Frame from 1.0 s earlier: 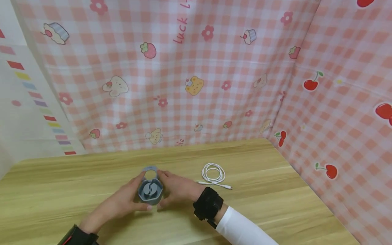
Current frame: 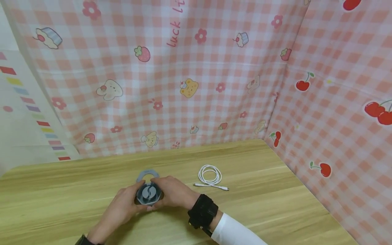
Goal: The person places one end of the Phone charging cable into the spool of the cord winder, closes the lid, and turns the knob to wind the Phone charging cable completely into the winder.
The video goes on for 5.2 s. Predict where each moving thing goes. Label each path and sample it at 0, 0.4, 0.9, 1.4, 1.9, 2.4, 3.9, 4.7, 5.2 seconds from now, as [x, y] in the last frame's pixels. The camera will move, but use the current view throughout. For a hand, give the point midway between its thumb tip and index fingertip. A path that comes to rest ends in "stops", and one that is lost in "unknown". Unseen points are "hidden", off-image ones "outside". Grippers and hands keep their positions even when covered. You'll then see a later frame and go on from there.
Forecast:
gray hexagonal cord winder: [149, 193] [152, 189] [160, 188] [170, 200] [173, 222] [175, 214] [168, 218] [163, 210] [167, 217]
left hand: [150, 191] [152, 187] [160, 185] [169, 196] [174, 218] [164, 202] [162, 207] [157, 203] [161, 206]
right hand: [153, 192] [154, 189] [161, 188] [172, 199] [172, 223] [177, 214] [168, 210] [166, 204] [166, 212]

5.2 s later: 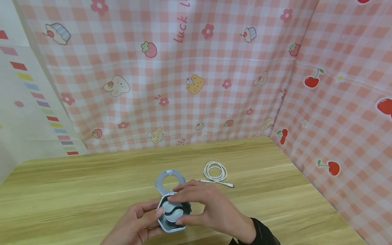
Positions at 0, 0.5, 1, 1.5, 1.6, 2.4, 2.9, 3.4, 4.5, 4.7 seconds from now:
gray hexagonal cord winder: [173, 212] [172, 210] [168, 204] [168, 204] [168, 204] [170, 199] [168, 204] [168, 212] [168, 218] [168, 218]
left hand: [167, 201] [166, 200] [163, 196] [163, 196] [163, 196] [157, 191] [164, 201] [167, 212] [170, 219] [170, 218]
right hand: [173, 207] [172, 205] [173, 199] [171, 200] [171, 200] [173, 197] [171, 200] [170, 209] [170, 216] [170, 216]

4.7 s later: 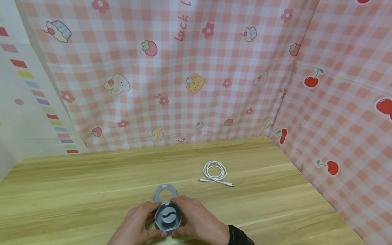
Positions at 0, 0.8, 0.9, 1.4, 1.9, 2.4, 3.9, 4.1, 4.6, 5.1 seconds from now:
white charging cable: [215, 173] [215, 173] [215, 173] [218, 171] [219, 171] [220, 171] [216, 174] [207, 187] [198, 188] [198, 207]
left hand: [169, 217] [183, 181] [192, 178] [208, 177] [212, 174] [212, 174] [120, 157] [99, 155] [60, 150] [75, 155]
right hand: [169, 215] [200, 178] [206, 177] [218, 180] [220, 181] [220, 182] [264, 182] [273, 184] [287, 193] [288, 200]

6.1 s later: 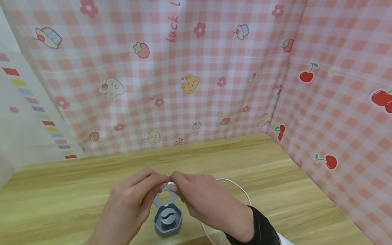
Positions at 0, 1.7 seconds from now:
white charging cable: [240, 187] [185, 170]
left hand: [170, 181] [125, 176]
right hand: [174, 186] [206, 170]

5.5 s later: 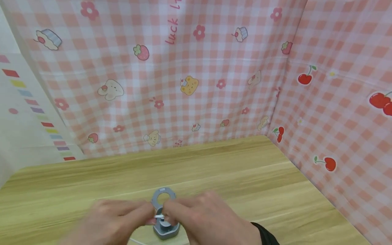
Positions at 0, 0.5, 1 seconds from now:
white charging cable: [159, 216] [122, 184] [148, 226]
right hand: [180, 213] [208, 178] [209, 177]

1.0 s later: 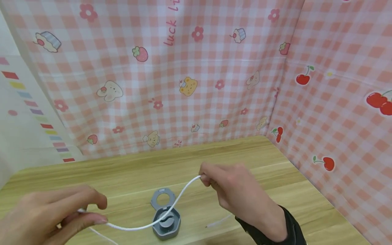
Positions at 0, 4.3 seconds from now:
white charging cable: [147, 226] [167, 212]
right hand: [208, 177] [176, 210]

